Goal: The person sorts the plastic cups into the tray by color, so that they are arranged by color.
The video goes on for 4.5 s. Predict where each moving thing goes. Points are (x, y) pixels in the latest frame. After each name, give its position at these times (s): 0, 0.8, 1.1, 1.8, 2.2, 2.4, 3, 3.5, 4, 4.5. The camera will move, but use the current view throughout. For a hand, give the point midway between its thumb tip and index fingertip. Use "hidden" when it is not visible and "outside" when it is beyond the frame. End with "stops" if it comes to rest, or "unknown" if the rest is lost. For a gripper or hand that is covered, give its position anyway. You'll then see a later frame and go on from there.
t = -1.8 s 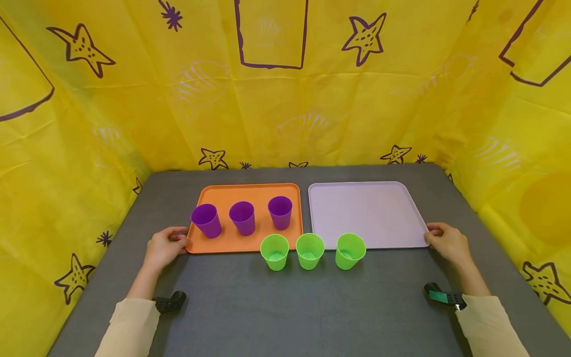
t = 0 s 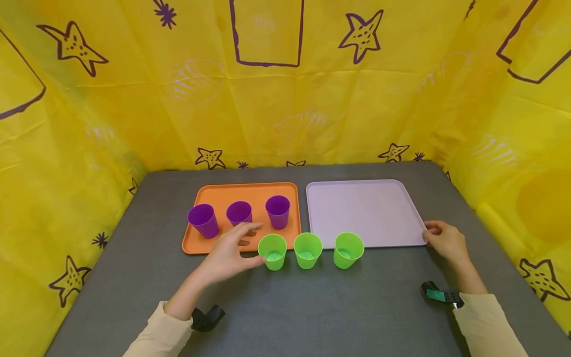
green plastic cup: (273, 251) (273, 251) (270, 247) (282, 218) (299, 207) (307, 203) (322, 198) (330, 202) (329, 207) (329, 207)
left hand: (261, 244) (272, 250) (270, 246) (282, 217) (301, 203) (309, 196) (324, 190) (331, 196) (330, 201) (330, 203)

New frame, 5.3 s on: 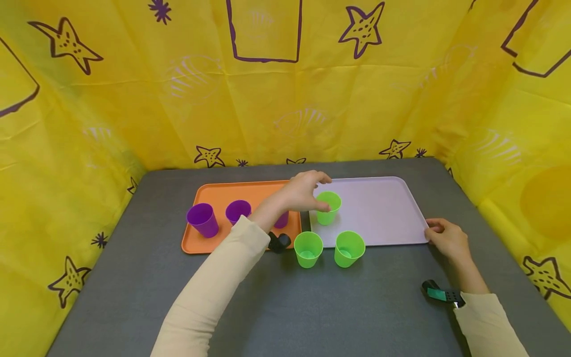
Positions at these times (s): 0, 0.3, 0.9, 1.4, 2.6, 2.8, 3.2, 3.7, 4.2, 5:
green plastic cup: (308, 249) (308, 249) (308, 249) (308, 249) (316, 226) (323, 215) (342, 198) (358, 192) (363, 193) (367, 200)
left hand: (328, 196) (327, 206) (316, 238) (310, 248) (319, 225) (327, 214) (347, 195) (364, 186) (370, 186) (372, 196)

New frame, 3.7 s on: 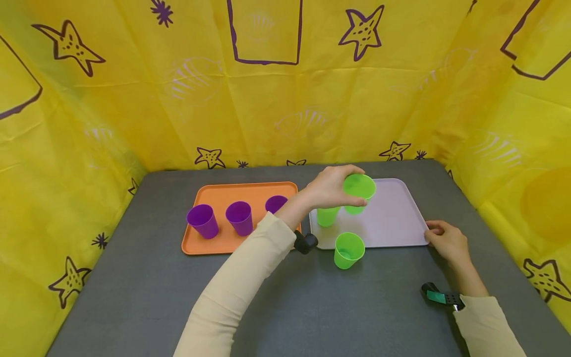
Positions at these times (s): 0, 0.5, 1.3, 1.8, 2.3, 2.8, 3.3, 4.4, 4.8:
green plastic cup: (358, 193) (363, 194) (367, 202) (363, 206) stops
left hand: (364, 188) (369, 187) (372, 197) (369, 201) (369, 203) (373, 199) (379, 201) (352, 247) (352, 249)

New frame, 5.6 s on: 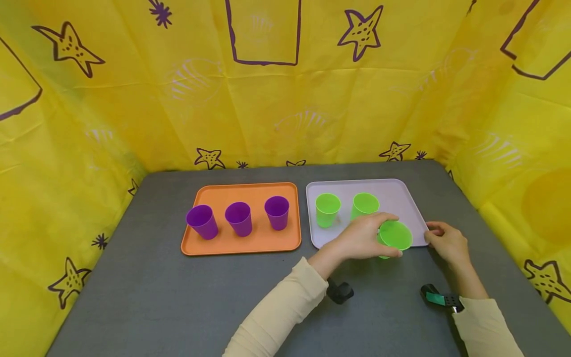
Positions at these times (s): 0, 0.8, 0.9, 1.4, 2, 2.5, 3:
green plastic cup: (393, 238) (411, 218) (413, 215) (408, 210) (407, 209) (407, 208) (412, 207)
left hand: (399, 237) (414, 215) (415, 212) (411, 207) (408, 203) (408, 202) (420, 196)

